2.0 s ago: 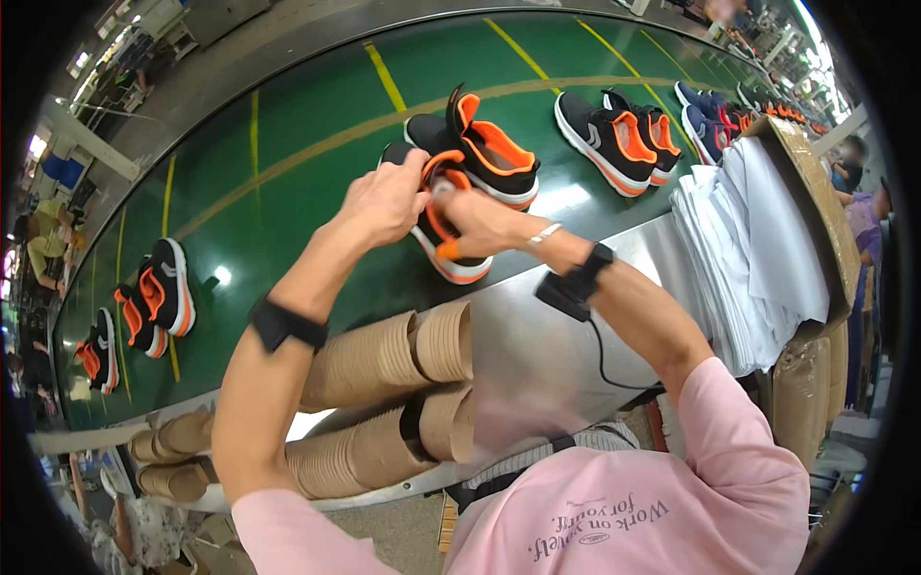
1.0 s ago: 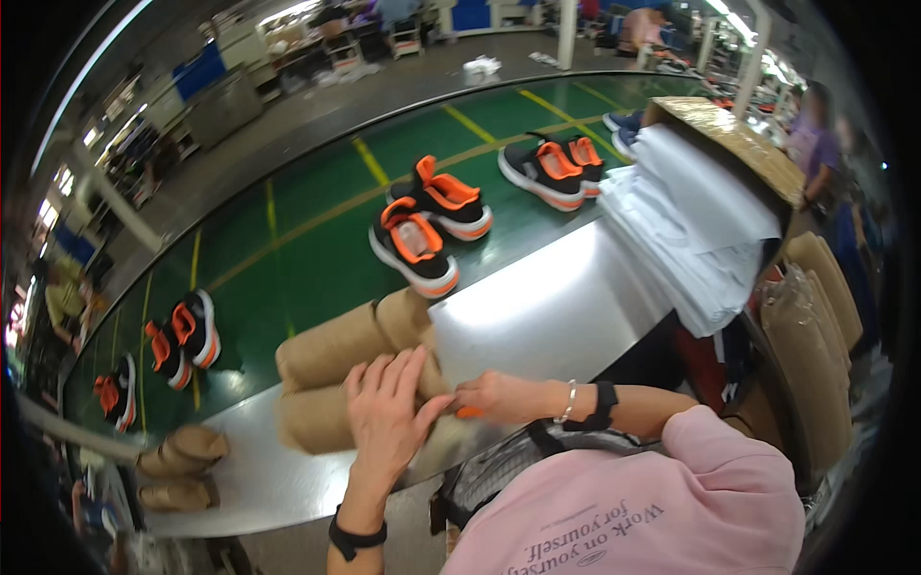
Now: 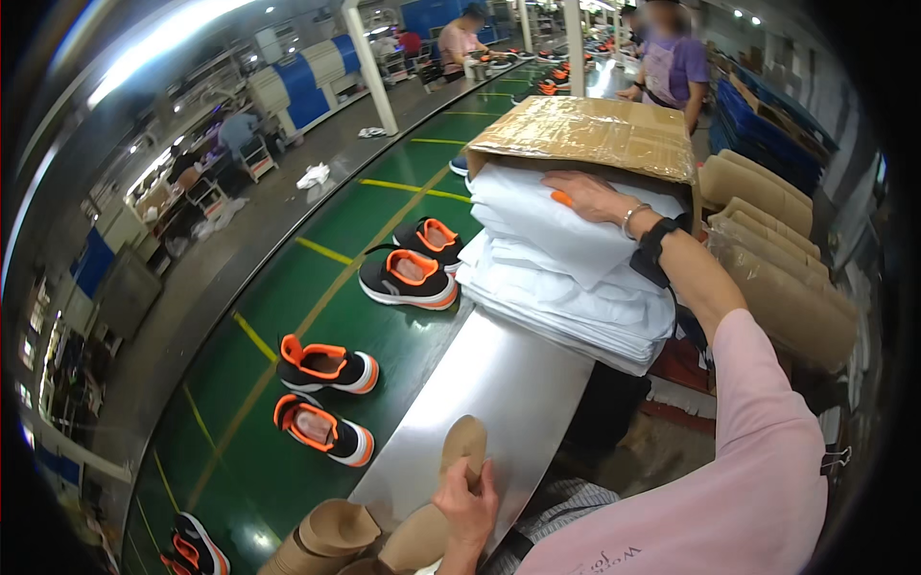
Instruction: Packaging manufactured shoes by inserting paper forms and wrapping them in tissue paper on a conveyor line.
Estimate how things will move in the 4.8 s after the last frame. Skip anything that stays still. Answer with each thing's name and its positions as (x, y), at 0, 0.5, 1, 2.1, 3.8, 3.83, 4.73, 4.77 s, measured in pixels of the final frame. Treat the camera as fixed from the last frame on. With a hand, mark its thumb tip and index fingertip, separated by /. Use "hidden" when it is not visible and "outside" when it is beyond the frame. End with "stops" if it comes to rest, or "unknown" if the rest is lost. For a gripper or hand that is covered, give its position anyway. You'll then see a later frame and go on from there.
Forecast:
black and orange sneaker: (328, 368) (328, 368) (328, 368) (328, 368) (383, 328) (386, 328) (370, 313) (370, 313)
brown paper shoe form: (463, 451) (473, 422) hidden hidden hidden hidden hidden hidden
white tissue paper sheet: (554, 223) (557, 211) (436, 329) (479, 329) hidden hidden hidden hidden
left hand: (491, 463)/(469, 456) (500, 444)/(472, 430) (444, 359)/(432, 343) (457, 342)/(423, 315) (366, 315)/(352, 306) (366, 316)/(351, 307) (477, 525)/(415, 486) (476, 521)/(404, 485)
right hand: (559, 194)/(550, 179) (557, 201)/(552, 194) (461, 320)/(442, 321) (447, 327)/(425, 292) (391, 312)/(373, 295) (390, 312)/(372, 296) (459, 530)/(421, 494) (454, 523)/(421, 488)

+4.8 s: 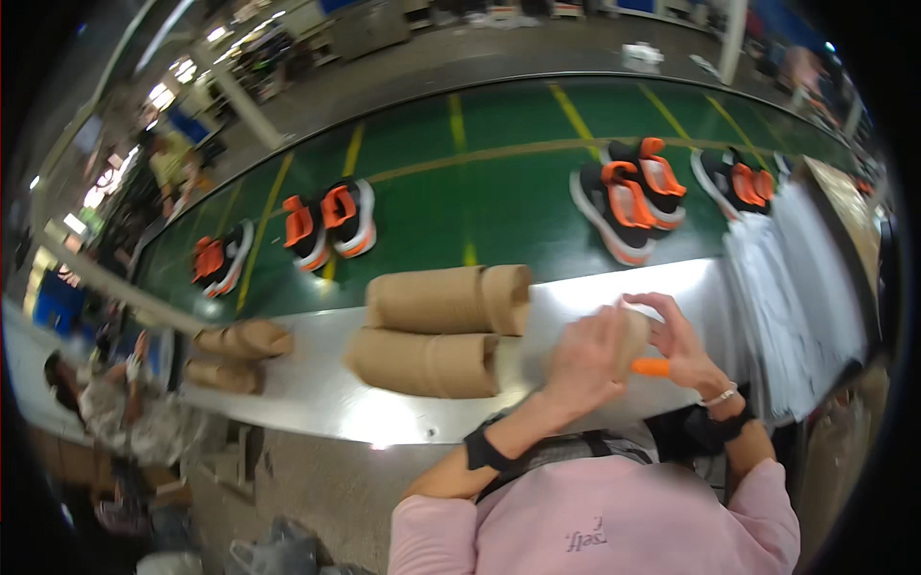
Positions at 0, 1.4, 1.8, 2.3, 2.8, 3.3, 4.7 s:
black and orange sneaker: (348, 217) (348, 217) (348, 217) (348, 217) (348, 217) (348, 217) (482, 228)
brown paper shoe form: (627, 342) (675, 296) (667, 298) hidden hidden hidden hidden
white tissue paper sheet: hidden (799, 258) (790, 250) (643, 258) (688, 189) (662, 220) (486, 210)
left hand: (614, 384)/(619, 304) (679, 315)/(667, 298) (677, 312)/(670, 302) (670, 310)/(669, 283) (671, 244)/(686, 243) (662, 221)/(629, 157) (470, 200)/(464, 196)
right hand: (624, 365)/(626, 318) (807, 235)/(809, 221) (795, 238)/(786, 232) (658, 264)/(669, 204) (679, 208)/(760, 162) (643, 124)/(667, 109) (483, 231)/(495, 194)

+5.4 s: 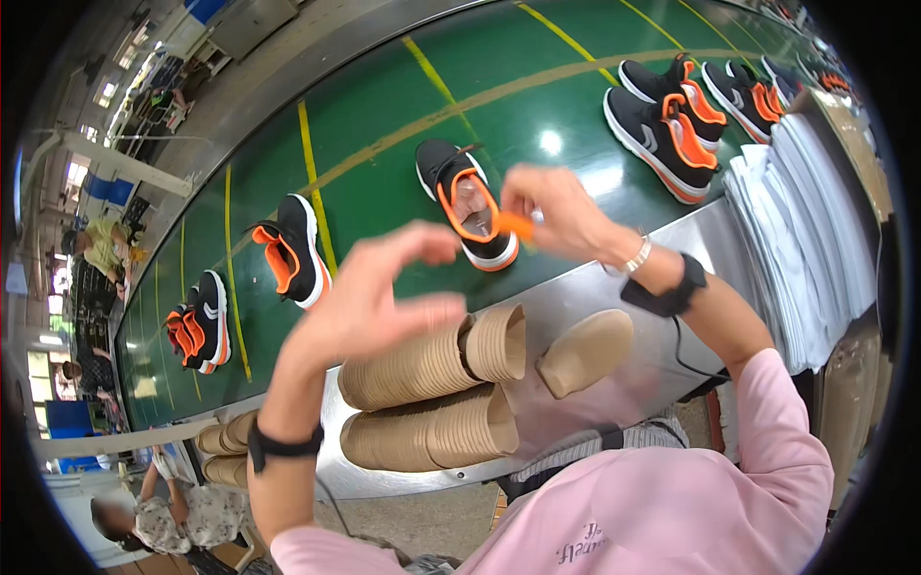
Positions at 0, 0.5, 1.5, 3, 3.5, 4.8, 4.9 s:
black and orange sneaker: (292, 250) (292, 250) (292, 250) (292, 250) (292, 250) (372, 246) (379, 244)
brown paper shoe form: (499, 342) (492, 352) (687, 281) hidden hidden hidden hidden
brown paper shoe form: hidden hidden (685, 278) hidden (664, 358) stops
white tissue paper sheet: hidden hidden (820, 210) (782, 211) (757, 237) (390, 247) (392, 221)
left hand: (464, 305)/(457, 239) (495, 388)/(479, 314) (682, 300)/(679, 227) (747, 386)/(761, 332) (729, 201)/(715, 158) (372, 215)/(361, 208) (381, 206)/(372, 204)
right hand: (507, 227)/(515, 208) (501, 356)/(504, 355) (707, 250)/(697, 243) unknown

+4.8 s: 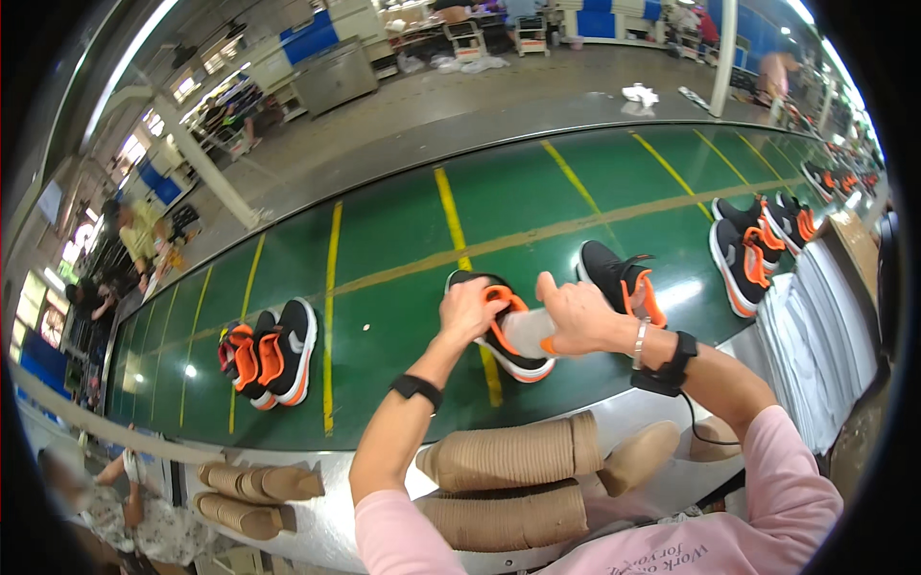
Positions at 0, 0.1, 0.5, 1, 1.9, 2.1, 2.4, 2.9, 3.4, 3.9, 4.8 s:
black and orange sneaker: (502, 328) (512, 326) (507, 325) (676, 282) (695, 268) stops
black and orange sneaker: (291, 351) (291, 351) (291, 351) (303, 342) (450, 319) (530, 314) stops
black and orange sneaker: (253, 362) (253, 362) (253, 362) (263, 363) (401, 350) (457, 340) stops
navy and red sneaker: (230, 349) (230, 349) (230, 349) (230, 349) (230, 349) (230, 349) (230, 349) (230, 349) (230, 349) (230, 349) (266, 344)
brown paper shoe form: (714, 438) (714, 438) (714, 438) (714, 438) (697, 460) (755, 398) (820, 359) (749, 360) (730, 368) hidden hidden
white tissue paper sheet: (527, 331) (526, 309) hidden hidden hidden hidden hidden hidden hidden hidden hidden
white tissue paper sheet: hidden hidden hidden hidden hidden hidden (872, 353) (851, 326) (832, 323) (778, 361) (708, 305)
left hand: (507, 300)/(494, 292) (516, 295)/(505, 291) (540, 303)/(535, 287) (287, 350)/(270, 347) (443, 324)/(428, 327) (602, 287)/(577, 309) (810, 339)/(803, 364) (738, 376)/(730, 384) (727, 391)/(724, 375) (738, 408)/(747, 378) (292, 369)/(275, 363)
right hand: (551, 334)/(551, 292) (531, 327)/(532, 291) (544, 359)/(523, 322) (646, 314)/(647, 279) (699, 472)/(706, 432) (720, 429)/(734, 405) (792, 406)/(803, 403) (826, 321)/(832, 295) (812, 293)/(805, 291) (755, 357)/(773, 223) (728, 309)/(749, 220)

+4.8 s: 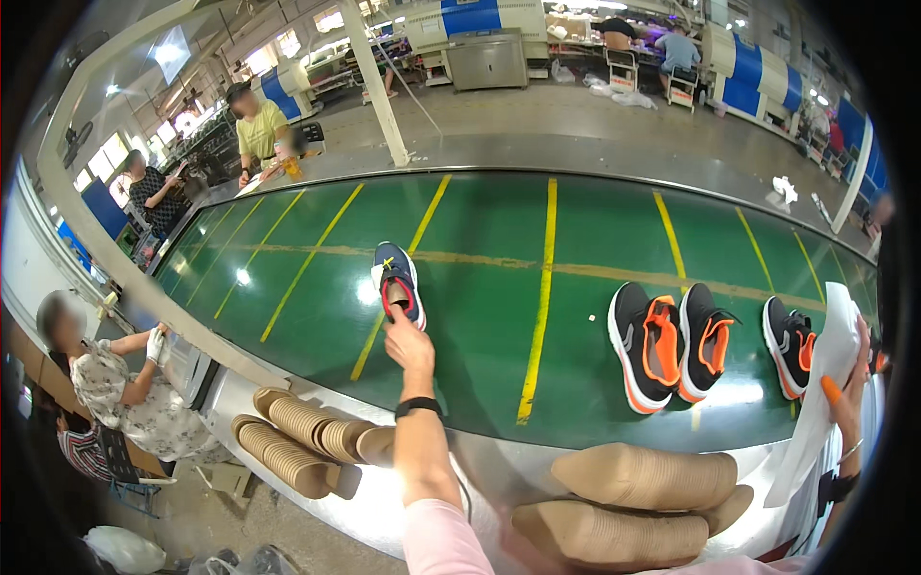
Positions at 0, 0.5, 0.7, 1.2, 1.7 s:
navy and red sneaker: (399, 285) (415, 265) (461, 314) (500, 375) (485, 369)
white tissue paper sheet: (823, 377) (792, 387) (791, 400) (788, 408) hidden
left hand: (411, 323)/(394, 309) (446, 321)/(427, 312) (484, 365)/(465, 352) (482, 393)/(484, 372) (455, 367)/(454, 364)
right hand: (832, 384)/(860, 319) (800, 395)/(830, 334) (798, 403)/(829, 347) (793, 410)/(824, 359) unknown

